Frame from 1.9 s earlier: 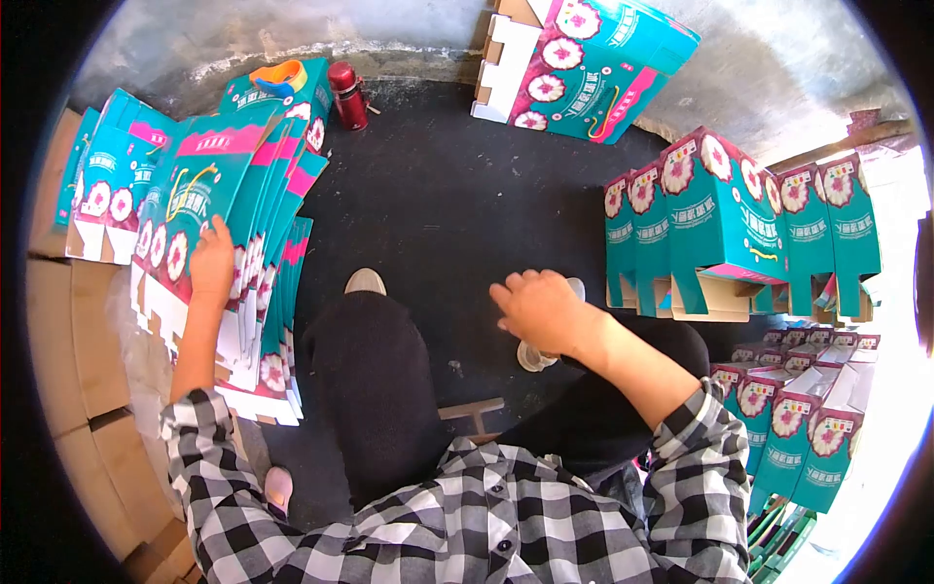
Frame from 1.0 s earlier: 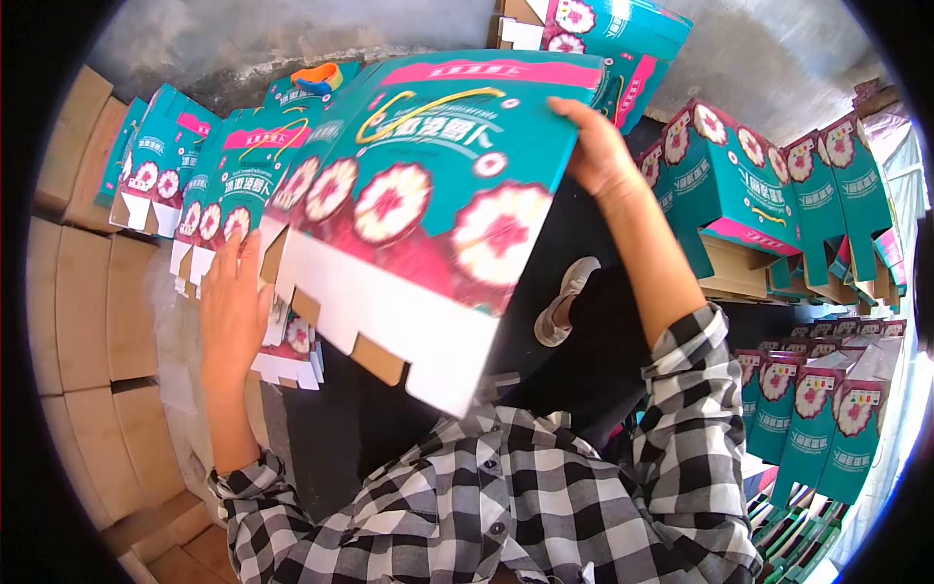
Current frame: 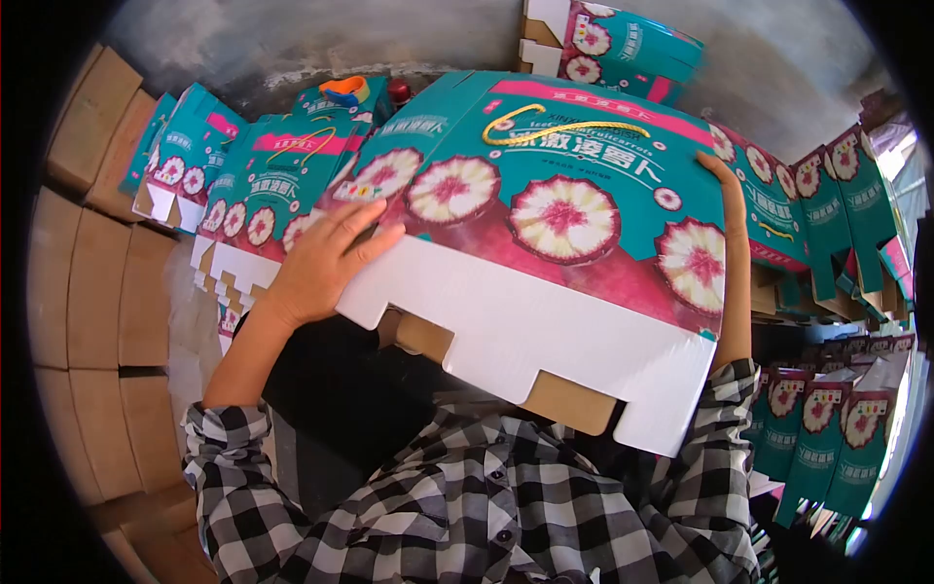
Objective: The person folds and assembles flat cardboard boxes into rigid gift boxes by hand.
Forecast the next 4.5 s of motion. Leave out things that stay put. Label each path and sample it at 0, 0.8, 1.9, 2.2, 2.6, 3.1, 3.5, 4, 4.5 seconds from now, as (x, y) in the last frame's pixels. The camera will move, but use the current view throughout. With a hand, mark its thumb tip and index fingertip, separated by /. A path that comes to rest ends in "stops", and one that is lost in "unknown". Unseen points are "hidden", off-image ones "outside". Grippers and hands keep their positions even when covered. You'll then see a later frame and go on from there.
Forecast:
teal and pink cardboard gift box: (533, 241) (533, 251) (557, 233) (546, 237) (554, 240) (541, 239) (508, 224) (506, 227) (509, 236)
left hand: (372, 268)/(399, 228) (518, 244)/(512, 205) (498, 322)/(513, 272) (509, 323)/(510, 276) (515, 311)/(514, 273) (531, 333)/(542, 305) (456, 251)/(447, 223) (495, 288)/(479, 252) (391, 228)/(401, 226)
right hand: (702, 151)/(687, 149) (571, 202)/(572, 181) (603, 134)/(614, 134) (574, 165)/(587, 154) (571, 179)/(580, 153) (589, 196)/(605, 166) (596, 183)/(609, 174) (574, 259)/(559, 224) (610, 165)/(609, 182)

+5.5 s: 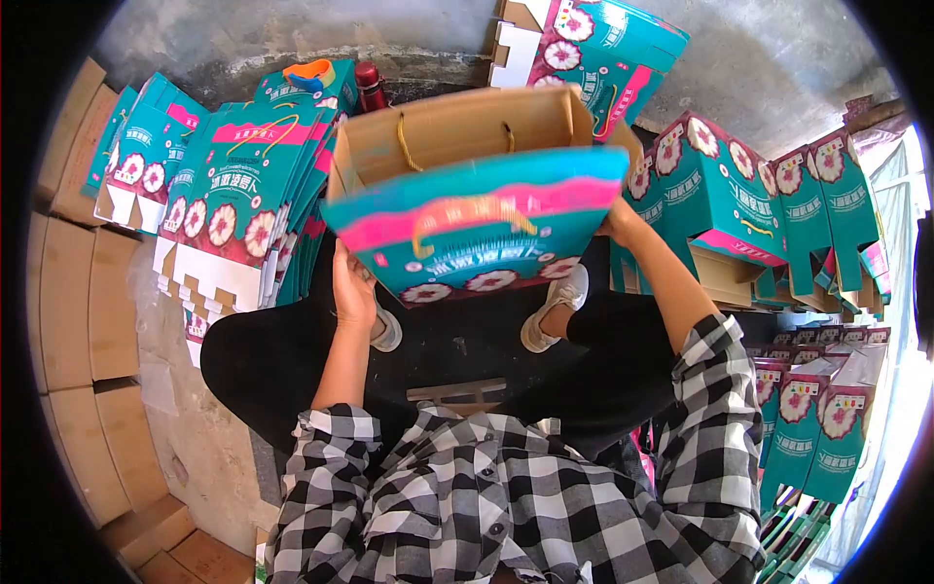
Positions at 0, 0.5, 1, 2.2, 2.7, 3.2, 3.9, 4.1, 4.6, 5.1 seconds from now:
teal and pink cardboard gift box: (479, 197) (494, 245) (495, 247) (486, 256) (487, 252) (499, 252) (494, 251) (488, 249) (616, 134) (754, 183)
left hand: (338, 244)/(354, 233) (381, 252)/(389, 247) (422, 259)/(413, 252) (427, 281)/(400, 247) (426, 281)/(406, 248) (425, 281)/(401, 247) (396, 252)/(413, 261) (433, 269)/(416, 267) (536, 228)/(513, 191) (720, 235)/(723, 174)
right hand: (590, 171)/(577, 182) (572, 202)/(574, 212) (560, 174)/(567, 196) (540, 246)/(531, 198) (540, 243)/(531, 198) (594, 202)/(599, 226) (560, 241)/(579, 219) (554, 227)/(563, 217) (759, 203)/(764, 177) (805, 277)/(801, 272)

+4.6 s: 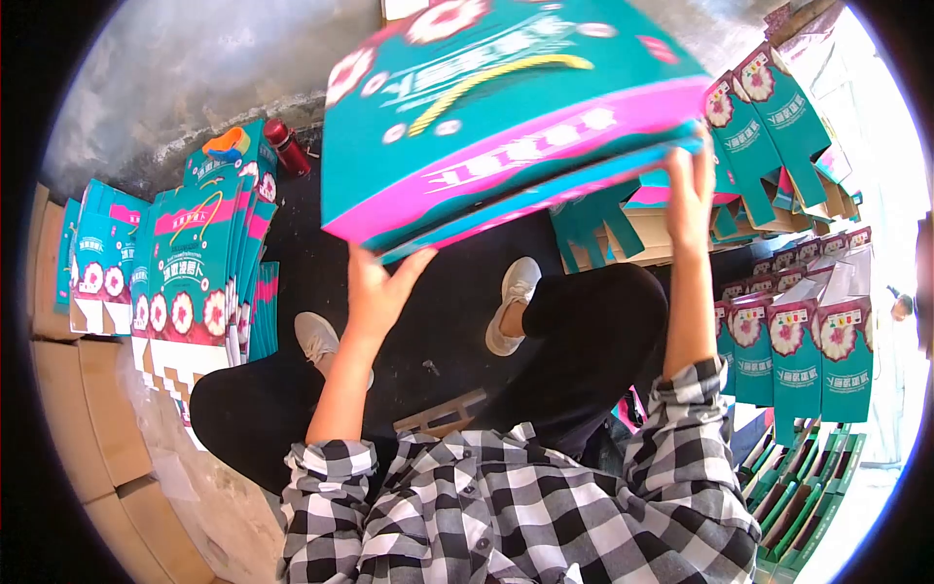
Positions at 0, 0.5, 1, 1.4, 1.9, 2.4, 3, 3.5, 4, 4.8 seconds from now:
teal and pink cardboard gift box: (504, 124) (678, 126) stops
teal and pink cardboard gift box: (182, 280) (182, 280) (182, 280) (182, 280) (182, 280) (182, 280) (182, 280) (184, 288) (171, 289) (371, 238)
left hand: (428, 250)/(398, 220) (645, 193)/(629, 129) (631, 246)/(638, 198) outside (246, 302)/(247, 276) (222, 333)/(226, 326) (222, 332)/(231, 325) (206, 337)/(223, 324) (180, 330)/(186, 324) (246, 257)/(246, 231)
right hand: (668, 148)/(670, 117) (759, 207)/(755, 202) (737, 251)/(749, 248) (771, 225)/(800, 210) (492, 255)/(476, 227) (470, 261)/(462, 232) (466, 262)/(461, 235) (468, 264)/(464, 238) (473, 262)/(468, 237) (485, 209)/(487, 147)

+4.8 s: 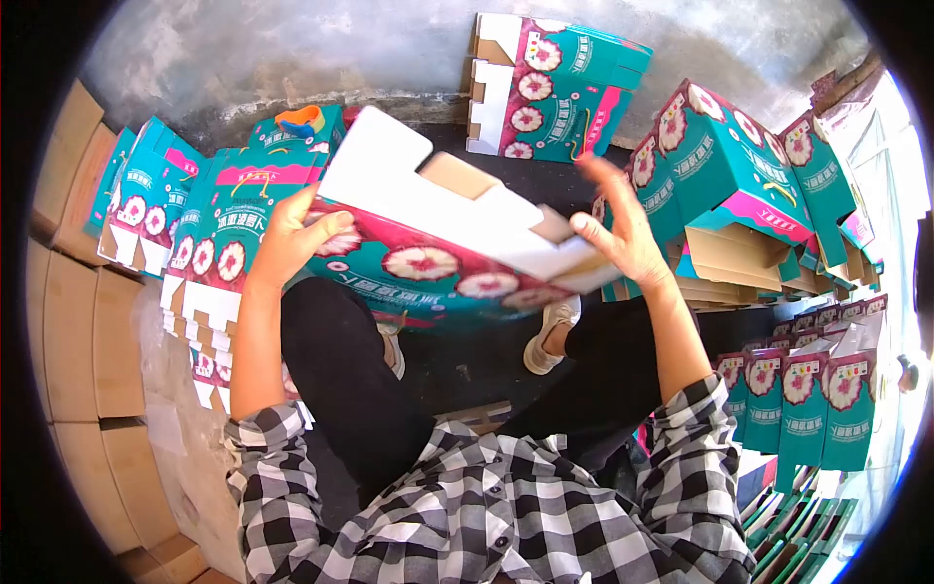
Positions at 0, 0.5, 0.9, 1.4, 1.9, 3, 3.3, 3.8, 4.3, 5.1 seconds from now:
teal and pink cardboard gift box: (445, 234) (466, 215) (507, 237) (529, 224) (516, 229) (521, 216) (515, 237) (513, 236) (521, 237) (470, 239)
left hand: (346, 213)/(349, 191) (411, 143)/(390, 101) (507, 283)/(478, 196) (456, 287)/(466, 230) (460, 317)/(479, 262) (569, 321)/(594, 291) (662, 434)/(701, 405) (606, 426)/(642, 389) (536, 338)/(531, 297) (421, 280)/(412, 257)
right hand: (576, 220)/(583, 170) (555, 220)/(545, 228) (543, 191)/(526, 197) (599, 163)/(589, 173) (571, 146)/(573, 135) (531, 185)/(529, 164) (531, 184)/(527, 163) (534, 182)/(533, 162) (536, 187)/(552, 162) (556, 196)/(564, 188)

